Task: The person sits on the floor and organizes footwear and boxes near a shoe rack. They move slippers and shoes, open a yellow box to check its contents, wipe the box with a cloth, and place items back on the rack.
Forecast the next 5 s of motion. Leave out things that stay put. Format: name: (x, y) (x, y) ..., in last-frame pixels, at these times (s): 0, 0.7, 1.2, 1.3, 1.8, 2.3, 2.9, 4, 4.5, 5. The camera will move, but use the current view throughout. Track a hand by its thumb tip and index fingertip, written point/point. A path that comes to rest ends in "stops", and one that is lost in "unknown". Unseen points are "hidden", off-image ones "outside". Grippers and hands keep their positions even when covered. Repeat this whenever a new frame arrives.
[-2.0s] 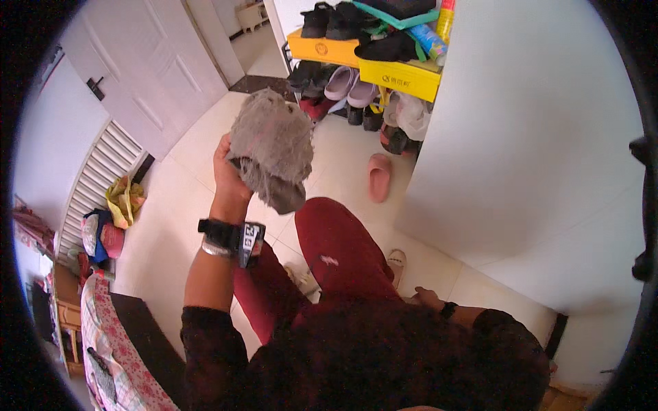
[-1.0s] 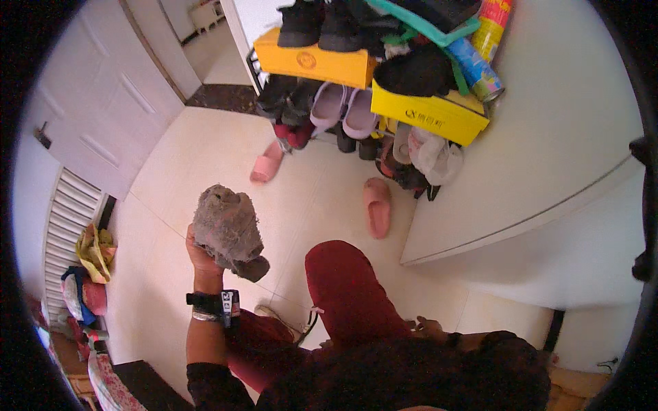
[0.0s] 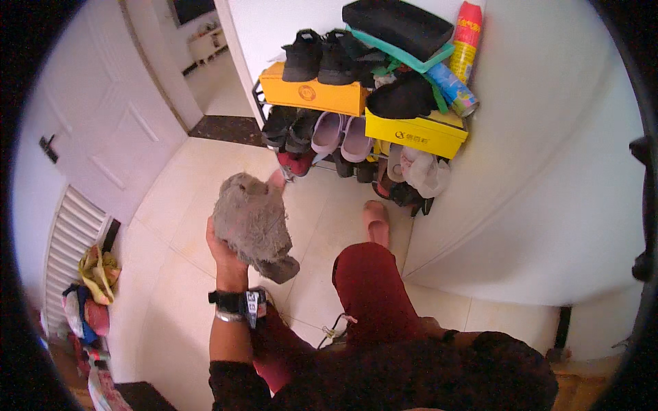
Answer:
gray cleaning cloth: (253, 223) (255, 193) (323, 183) (347, 198) (371, 199) (278, 186) (259, 198) (224, 218) (208, 238) (208, 238)
black box with teal lid: (399, 31) (399, 31) (399, 31) (399, 31) (399, 31) (399, 31) (394, 29) (243, 218) (261, 249) (227, 273)
left hand: (215, 214)/(233, 197) (230, 181)/(244, 175) (289, 153)/(314, 144) (316, 167)/(337, 156) (304, 203)/(325, 184) (273, 195)/(293, 179) (255, 208)/(268, 190) (226, 232)/(216, 211) (248, 247)/(242, 228) (253, 261)/(251, 241)
right hand: (411, 332)/(411, 323) (397, 331)/(399, 327) (395, 264)/(407, 239) (366, 250)/(385, 211) (405, 203)/(414, 168) (391, 93)/(401, 76) (432, 45)/(437, 52) (279, 218)/(282, 201) (276, 259)/(282, 245) (260, 235)/(261, 234)

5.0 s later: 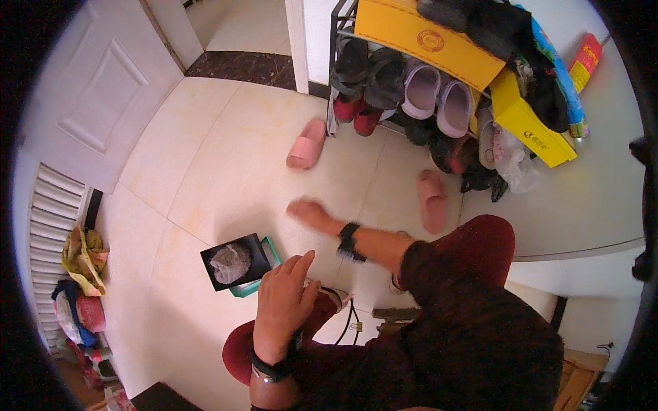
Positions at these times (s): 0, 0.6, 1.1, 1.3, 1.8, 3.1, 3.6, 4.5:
pair of lilac clogs: (438, 100) (435, 98) (419, 130) (361, 198) (317, 226) stops
pair of black sandals: (368, 74) (368, 74) (368, 74) (368, 74) (368, 74) (387, 203) (348, 226) (347, 225)
left hand: (315, 283)/(311, 253) (382, 266)/(386, 231) (374, 276)/(383, 254) (371, 281)/(380, 258) (362, 283)/(367, 265) (371, 290)/(376, 279) (372, 286)/(379, 271) (376, 281)/(384, 270)
right hand: (284, 212)/(283, 210) (428, 83)/(439, 87) (405, 141)/(414, 147) (351, 203)/(360, 209) (349, 145)/(352, 147) (386, 209)/(392, 210) (347, 239)/(348, 239) (418, 141)/(426, 145)

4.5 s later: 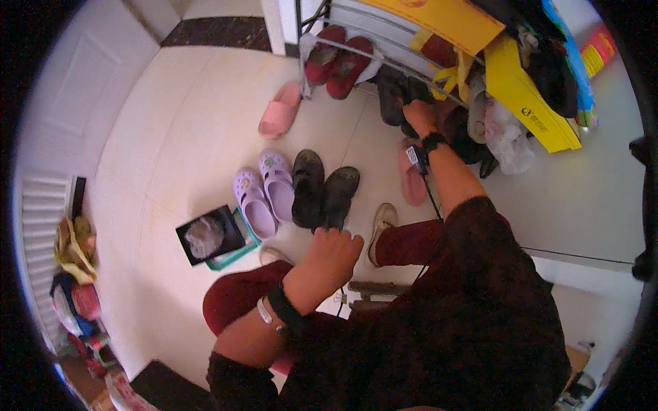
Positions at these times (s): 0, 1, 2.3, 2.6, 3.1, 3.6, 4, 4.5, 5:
pair of dark gray shoes: (403, 99) (250, 198) (260, 209) stops
pair of black sneakers: outside outside outside outside outside (289, 180) (328, 176) (358, 196) (358, 196)
left hand: (346, 257)/(355, 244) (338, 262)/(339, 257) (335, 241)/(342, 227) (336, 239)/(341, 226) (338, 240)/(343, 226) (365, 263)/(365, 258) (353, 269)/(358, 261) (349, 269)/(355, 260) (347, 262)/(355, 250)
right hand: (401, 102)/(411, 107) (267, 211)/(272, 208) (563, 80)/(569, 68) outside outside (379, 86)/(389, 74) (349, 167)/(344, 162) (357, 155)/(350, 141) (507, 40)/(515, 28)

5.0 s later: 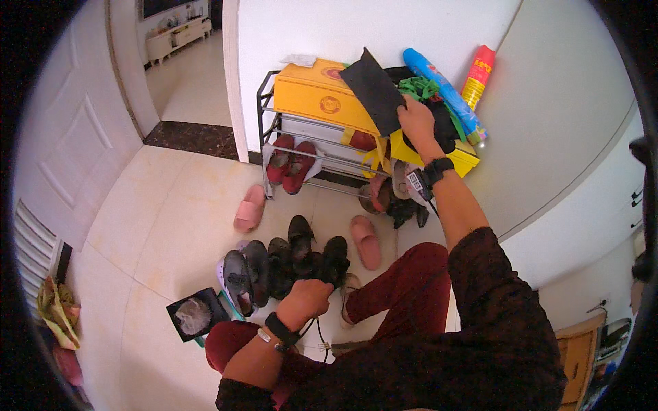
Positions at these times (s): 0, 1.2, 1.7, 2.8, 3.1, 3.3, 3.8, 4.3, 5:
black cardboard sheet: (374, 90) (217, 308) stops
blue spray can: (448, 95) (448, 95) (451, 64) (322, 242) (363, 228) (363, 236) (370, 249) stops
bundle of green and black cloths: (432, 106) (432, 106) (432, 106) (432, 106) (432, 106) (432, 106) (432, 106) (424, 95) (438, 89)
left hand: (322, 302)/(326, 293) (336, 300)/(339, 292) (321, 293)/(322, 285) (321, 296)/(323, 289) (323, 300)/(326, 291) (326, 299)/(328, 290) (327, 299)/(329, 288) (320, 301)/(321, 289) (328, 299)/(329, 289)
right hand: (396, 107)/(401, 95) (268, 279)/(260, 260) (470, 84)/(484, 72) (339, 249)/(341, 256) (362, 247)/(365, 251) (373, 258)/(386, 252) (415, 141)/(430, 120) (424, 83)/(443, 77) (449, 81)/(453, 78)

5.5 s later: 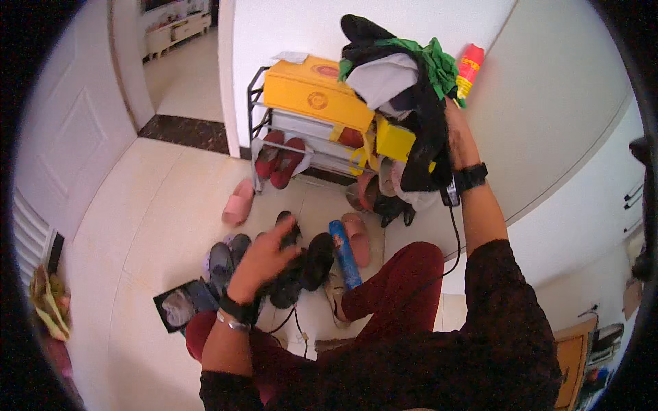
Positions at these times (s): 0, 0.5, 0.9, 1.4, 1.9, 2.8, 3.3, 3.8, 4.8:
bundle of green and black cloths: (405, 90) (258, 187) (228, 216) (220, 242) (201, 251) (251, 293) (299, 338) (281, 313) (287, 309)
red and yellow spray can: (468, 71) (468, 71) (468, 71) (468, 71) (462, 74) (450, 69) (375, 127) (283, 253) (270, 318)
left hand: (294, 251)/(289, 221) (214, 208)/(210, 190) (243, 223)/(238, 200) (214, 255)/(222, 247) (179, 262)/(190, 260) (245, 296)/(248, 291) (299, 347)/(294, 342) (271, 306)/(258, 303) (266, 310)/(247, 295)
right hand: (432, 92)/(425, 89) (300, 171)/(286, 173) (249, 219)/(244, 190) (272, 238)/(253, 194) (451, 81)/(458, 87) (434, 86)/(437, 95) (369, 155)/(363, 142) (308, 302)/(308, 275) (309, 300)/(303, 273)

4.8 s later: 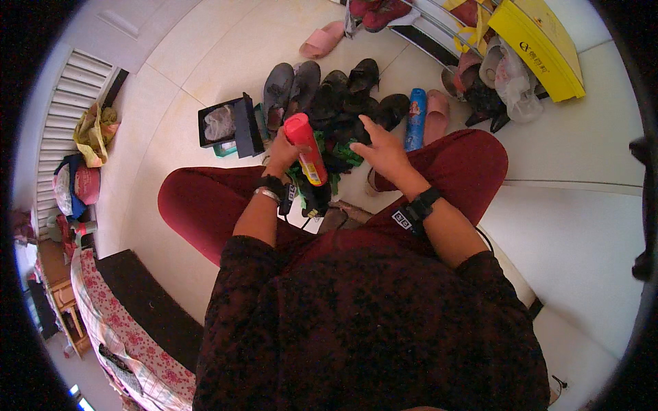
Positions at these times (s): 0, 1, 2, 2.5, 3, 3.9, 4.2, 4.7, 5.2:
red and yellow spray can: (306, 150) (294, 175) (312, 178) stops
yellow shoebox with gray trim: (539, 47) (539, 47) (548, 39) (544, 39) (545, 41) (436, 32) (357, 38) (307, 25) (327, 21)
left hand: (309, 145)/(297, 125) (302, 135)/(288, 130) (312, 63)/(318, 60) outside/(497, 18) (521, 9)/(516, 20) (354, 78)/(353, 50) (273, 96)/(298, 80) (250, 72)/(271, 65) (277, 66)/(286, 59)
right hand: (354, 148)/(362, 117) (543, 81)/(530, 73) (558, 76)/(562, 71) (547, 108)/(531, 101) (569, 116)/(555, 106) (503, 150)/(486, 122) (470, 111)/(457, 88) (445, 48)/(427, 37) (417, 35)/(409, 38)

